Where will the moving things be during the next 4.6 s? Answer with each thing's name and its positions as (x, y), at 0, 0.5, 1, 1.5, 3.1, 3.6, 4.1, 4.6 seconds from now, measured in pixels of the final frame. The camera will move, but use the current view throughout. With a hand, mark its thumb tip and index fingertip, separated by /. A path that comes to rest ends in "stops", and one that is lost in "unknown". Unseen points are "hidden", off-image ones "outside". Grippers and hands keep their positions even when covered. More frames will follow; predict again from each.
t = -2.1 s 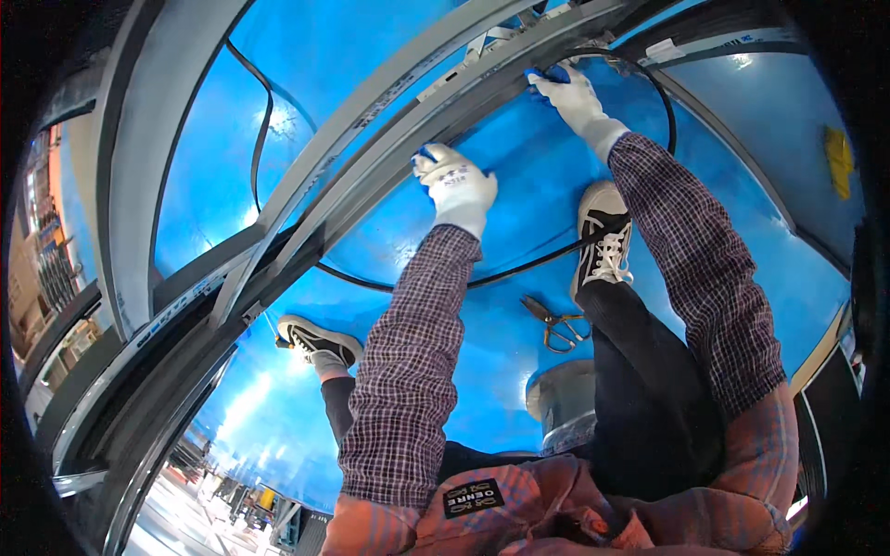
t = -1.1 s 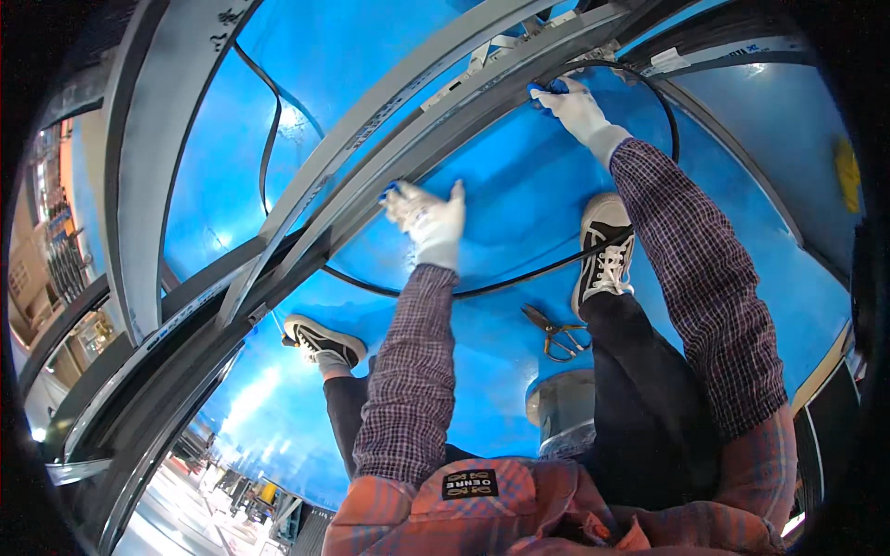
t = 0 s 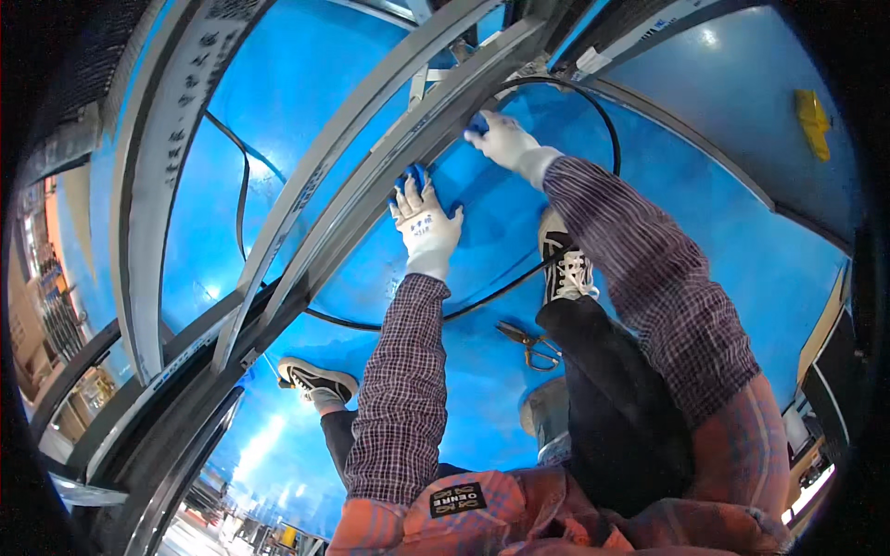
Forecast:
long black rubber seal strip: (503, 291) (583, 231) (536, 142) (523, 176) (387, 87) (343, 120) (369, 96) (349, 105)
large metal scissors: (530, 343) (530, 343) (530, 343) (530, 343) (530, 343) (530, 343) (587, 327) (633, 311)
left hand: (457, 209)/(423, 181) (482, 198)/(439, 170) (519, 221)/(511, 158) (495, 265)/(497, 243) (337, 187)/(321, 186) (342, 177)/(327, 173) (334, 181)/(318, 175) (330, 183)/(314, 177)
right hand: (468, 139)/(482, 118) (602, 144)/(612, 136) (586, 127)/(571, 120) (522, 88)/(518, 78) (449, 123)/(463, 120) (550, 316)/(545, 312) (609, 363)/(610, 356) (638, 336)/(649, 300)

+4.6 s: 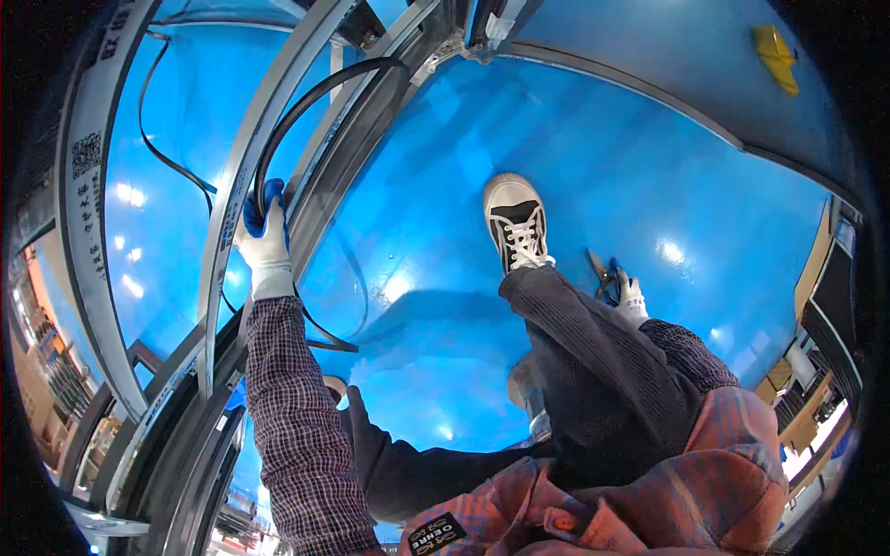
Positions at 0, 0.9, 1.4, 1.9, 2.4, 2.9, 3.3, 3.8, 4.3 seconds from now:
long black rubber seal strip: (289, 118) (371, 82) (377, 130) (364, 134) (359, 134) (362, 133) (362, 134) (363, 135) (373, 138)
large metal scissors: (605, 278) (515, 144) (457, 134) (466, 125) (462, 113) stops
left hand: (276, 199)/(262, 195) (374, 118)/(347, 104) (389, 144)/(375, 145) (371, 150)/(362, 145) (366, 150)/(355, 143) (371, 150)/(361, 144) (373, 150)/(363, 144) stops
right hand: (611, 302)/(618, 265) (514, 176)/(515, 139) (462, 156)/(470, 132) (467, 147)/(476, 123) (464, 133)/(472, 112) (465, 124)/(471, 111) (459, 125)/(471, 112) (457, 125)/(472, 113) (468, 127)/(478, 116)

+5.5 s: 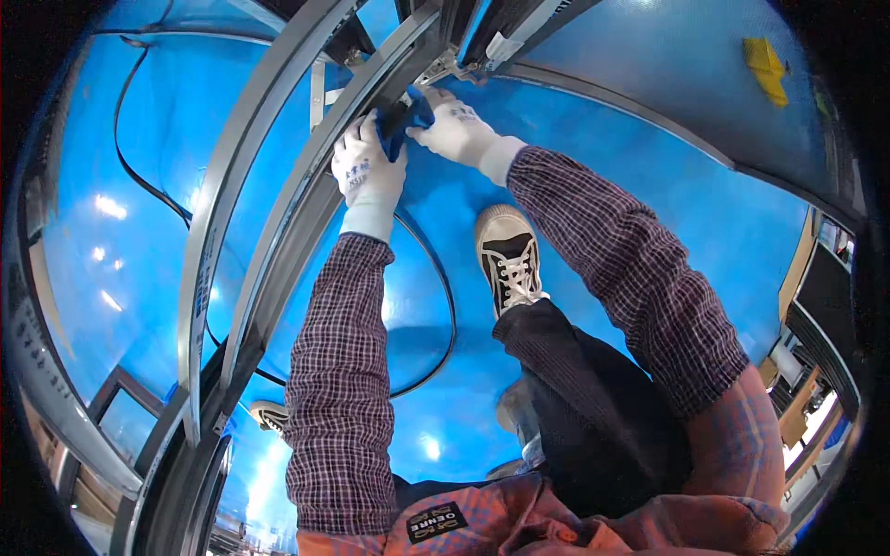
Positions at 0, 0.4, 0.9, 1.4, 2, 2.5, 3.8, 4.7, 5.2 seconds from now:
long black rubber seal strip: (446, 285) (437, 303) (458, 304) (474, 291) (466, 276) (447, 280) (460, 270) (440, 313) (428, 284)
large metal scissors: hidden hidden (556, 142) (556, 142) (556, 142) (556, 142) (556, 142) (504, 126) (509, 142)
left hand: (396, 143)/(374, 115) (380, 163)/(357, 134) (391, 166)/(389, 129) (393, 162)/(393, 126) (393, 141)/(372, 108) (394, 142)/(364, 115) (387, 167)/(358, 138) (447, 186)/(410, 156) (391, 226)/(373, 224)
right hand: (415, 130)/(414, 98) (399, 128)/(397, 118) (419, 131)/(420, 126) (428, 131)/(410, 114) (420, 107)/(403, 89) (406, 125)/(401, 82) (421, 142)/(409, 106) (531, 141)/(536, 101) (547, 163)/(537, 115)

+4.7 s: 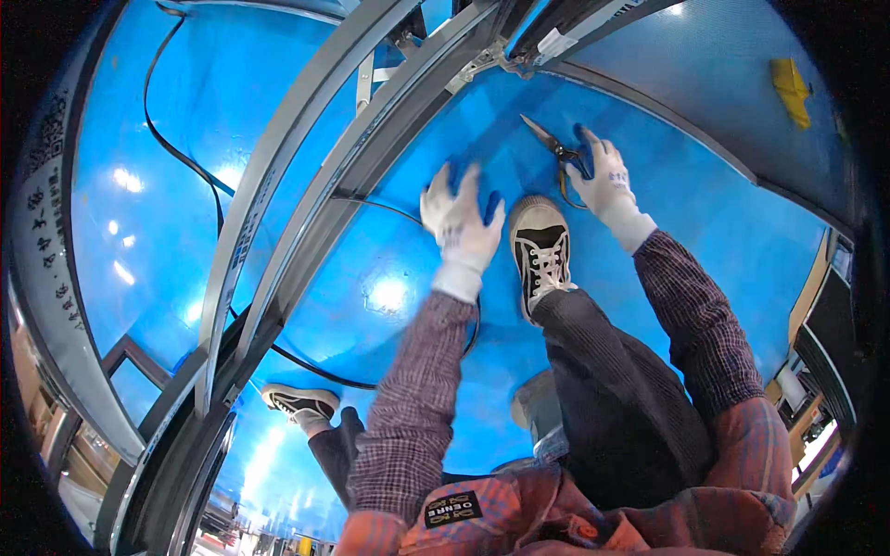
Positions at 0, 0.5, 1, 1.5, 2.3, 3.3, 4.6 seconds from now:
long black rubber seal strip: (476, 322) (467, 293) (433, 498) outside outside outside outside
large metal scissors: (560, 153) (560, 165) (622, 309) (729, 493) outside outside outside
left hand: (492, 203)/(461, 169) (434, 234)/(416, 231) (401, 471)/(388, 455) outside (311, 549)/(306, 526) outside outside
right hand: (570, 168)/(579, 130) (582, 189)/(577, 143) (601, 278)/(600, 240) (707, 406)/(734, 371) outside/(314, 553) outside outside

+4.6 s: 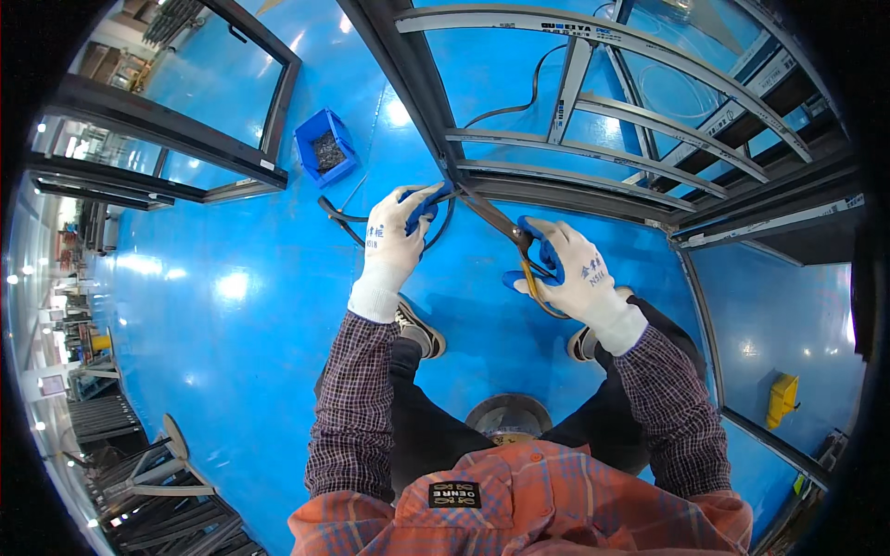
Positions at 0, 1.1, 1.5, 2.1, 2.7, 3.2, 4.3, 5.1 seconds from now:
long black rubber seal strip: (442, 222) (386, 227) (428, 217) (455, 211) (376, 163) (388, 153) (396, 133) (405, 132)
large metal scissors: (519, 239) (542, 236) (514, 279) (519, 237) (545, 259) (521, 303) stops
left hand: (417, 218)/(433, 190) (481, 265)/(490, 238) (551, 365)/(571, 343) (489, 238)/(508, 234) (429, 154)/(429, 141) (440, 152)/(439, 146) (458, 150)/(450, 138) (461, 146)/(461, 133)
right hand: (515, 283)/(530, 221) (526, 255)/(543, 223) (512, 297)/(514, 270) (542, 266)/(544, 227) (550, 261)/(559, 259) (476, 197)/(460, 200) (469, 179)/(463, 174) (470, 180)/(466, 175)

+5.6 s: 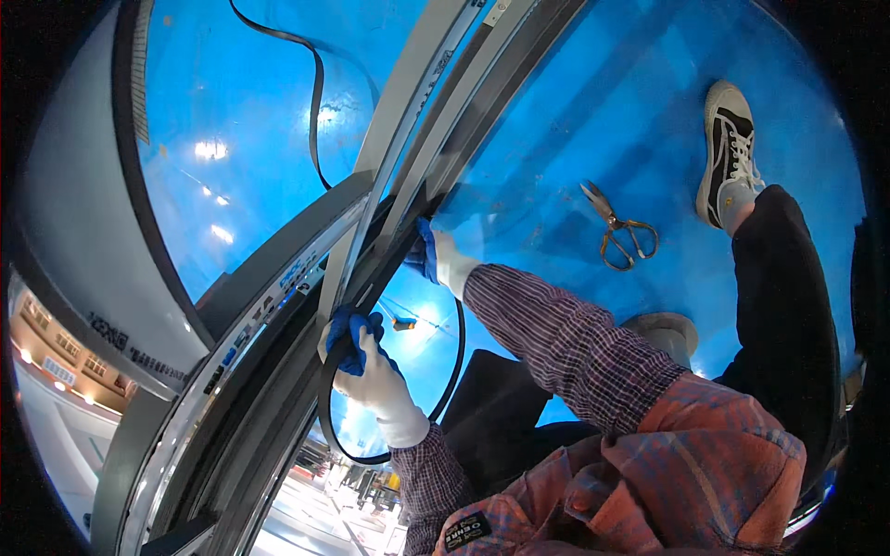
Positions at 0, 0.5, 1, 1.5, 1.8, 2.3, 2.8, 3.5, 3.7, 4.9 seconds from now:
large metal scissors: (616, 224) (616, 224) (616, 224) (616, 224) (613, 213) (597, 216) (492, 298) (448, 305) (447, 311) (441, 314)
left hand: (361, 330)/(342, 319) (363, 330)/(343, 318) (365, 327)/(343, 311) (373, 322)/(359, 310) (375, 330)/(356, 319) (376, 333)/(371, 331) (379, 311)/(371, 305) (375, 315)/(355, 308) (375, 313)/(353, 301) (374, 310)/(361, 311)
right hand: (412, 224)/(402, 229) (420, 241)/(411, 246) (421, 215)/(417, 217) (468, 225)/(473, 214) (606, 261)/(632, 233) (615, 278)/(622, 237) (497, 333)/(483, 312) (480, 316)/(464, 324) (471, 319)/(457, 329) (469, 319)/(458, 335)

